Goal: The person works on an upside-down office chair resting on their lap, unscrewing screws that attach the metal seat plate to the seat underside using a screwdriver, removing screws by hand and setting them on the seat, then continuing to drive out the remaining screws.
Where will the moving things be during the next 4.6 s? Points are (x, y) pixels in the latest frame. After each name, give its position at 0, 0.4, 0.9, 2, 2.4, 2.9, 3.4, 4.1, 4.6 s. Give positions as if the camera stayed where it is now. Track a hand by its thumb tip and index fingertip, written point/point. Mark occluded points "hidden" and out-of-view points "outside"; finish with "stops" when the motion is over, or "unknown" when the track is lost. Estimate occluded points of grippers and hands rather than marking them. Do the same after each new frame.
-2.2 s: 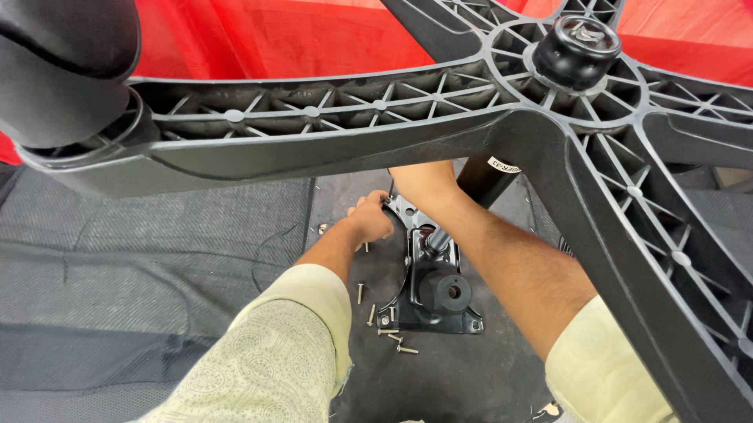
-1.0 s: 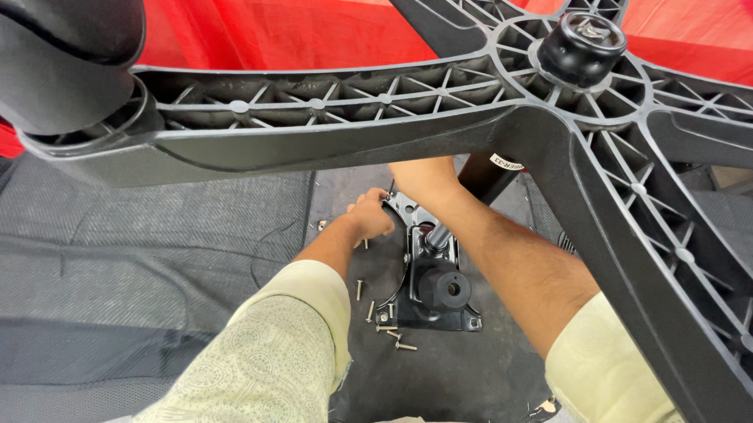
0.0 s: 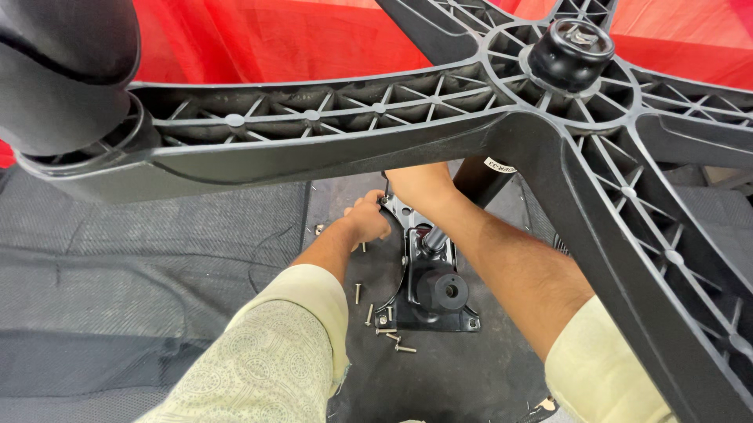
left hand: (384, 236)/(382, 194) (385, 238)/(383, 187) (388, 237)/(385, 195) (386, 237)/(386, 195) (386, 236)/(385, 197) (384, 237)/(385, 193) (383, 206)/(381, 197) (385, 202)/(383, 189) (380, 192)/(377, 181)
right hand: (392, 165)/(392, 160) (384, 156)/(387, 156) (391, 160)/(393, 160) (393, 161)/(394, 160) (391, 158)/(393, 159) (388, 160)/(390, 160) (383, 158)/(388, 162) (373, 166)/(377, 174) (369, 167)/(373, 170)

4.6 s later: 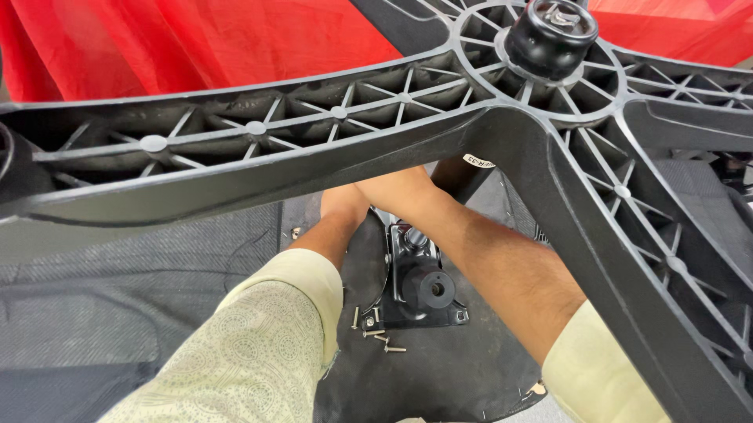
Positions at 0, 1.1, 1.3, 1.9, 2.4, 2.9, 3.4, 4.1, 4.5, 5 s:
black-handled screwdriver: hidden hidden hidden (367, 184) (396, 253) (435, 284) (481, 284) (575, 263) (608, 254) (618, 238)
silver screw: hidden hidden hidden (345, 219) (341, 259) (348, 270) (377, 253) (425, 278) stops
left hand: (362, 183)/(357, 172) (367, 176)/(368, 171) (363, 186)/(360, 178) (342, 222)/(341, 217) (348, 266)/(343, 257) (352, 285)/(348, 268) (386, 275)/(373, 249) (526, 288)/(520, 249) (538, 276)/(536, 262) (522, 272)/(511, 265)
right hand: (350, 160)/(354, 162) (359, 157)/(360, 159) (368, 164)/(371, 164) (354, 166)/(363, 155) (401, 234)/(409, 206) (439, 270)/(448, 244) (487, 268)/(495, 239) (602, 246)/(604, 233) (639, 227)/(634, 219) (630, 227)/(625, 203)

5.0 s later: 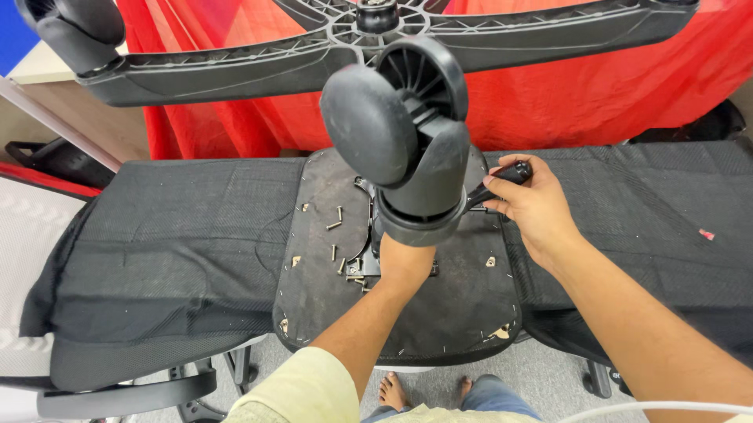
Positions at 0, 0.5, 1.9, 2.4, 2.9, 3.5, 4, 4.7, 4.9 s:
black-handled screwdriver: (487, 189) (480, 181) (458, 146) (451, 150) (456, 153) (460, 154) stops
silver screw: (430, 178) (430, 178) (430, 178) (446, 177) (452, 177) (455, 175) (454, 175) (457, 173) (460, 172)
left hand: (432, 227)/(428, 222) (430, 234)/(432, 211) (419, 226)/(419, 228) (429, 216)/(429, 210) (432, 206)/(430, 189) (442, 208)/(429, 166) (444, 211)/(436, 171) stops
right hand: (490, 176)/(499, 161) (485, 163)/(499, 148) (458, 142)/(470, 121) (442, 136)/(447, 125) (447, 137)/(459, 127) (452, 135)/(461, 131) (464, 146)/(468, 133) (470, 155)/(475, 136) (459, 132)/(459, 127)

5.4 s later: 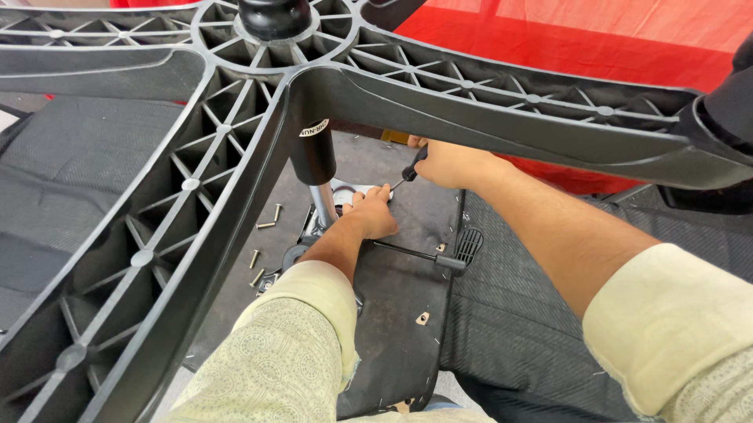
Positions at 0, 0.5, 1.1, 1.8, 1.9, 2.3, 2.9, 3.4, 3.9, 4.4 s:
black-handled screwdriver: (411, 172) (409, 170) (410, 168) (394, 172) (394, 174) (402, 172) stops
left hand: (393, 232)/(386, 185) (390, 232)/(389, 182) (387, 231)/(386, 182) (385, 228)/(382, 177) (385, 228)/(382, 178) (386, 229)/(386, 181) (385, 228)/(383, 183) (383, 218)/(382, 177) stops
right hand: (413, 163)/(410, 141) (418, 173)/(425, 155) (407, 155)/(418, 140) (385, 159)/(394, 140) (392, 166)/(398, 141) (399, 177)/(405, 147) (408, 173)/(408, 140) (409, 172)/(400, 139) (409, 169)/(407, 137) (401, 166)/(409, 148)

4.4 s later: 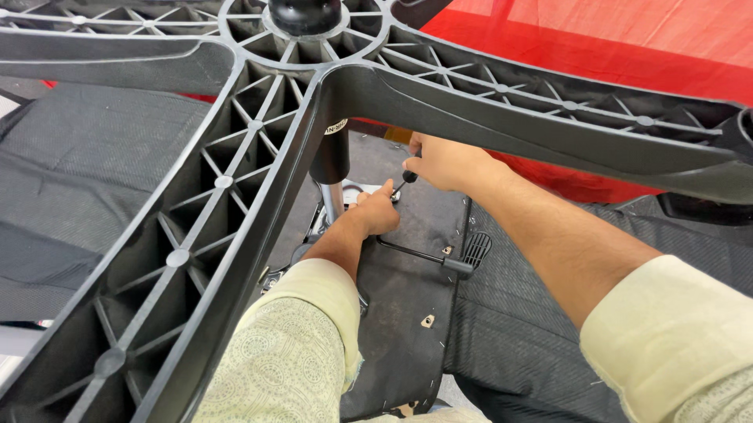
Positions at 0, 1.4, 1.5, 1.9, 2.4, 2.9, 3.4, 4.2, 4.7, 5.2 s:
left hand: (391, 223)/(389, 179) (391, 228)/(389, 187) (394, 229)/(391, 182) (391, 230)/(392, 186) (389, 236)/(391, 191) (390, 228)/(389, 184) (385, 229)/(391, 186) stops
right hand: (410, 168)/(418, 151) (412, 166)/(428, 147) (415, 157)/(425, 146) (415, 180)/(412, 148) (425, 159)/(433, 151) (412, 177)/(412, 146) (417, 177)/(420, 147) (393, 159)/(414, 156) (397, 184)/(403, 132) (416, 177)/(395, 145)

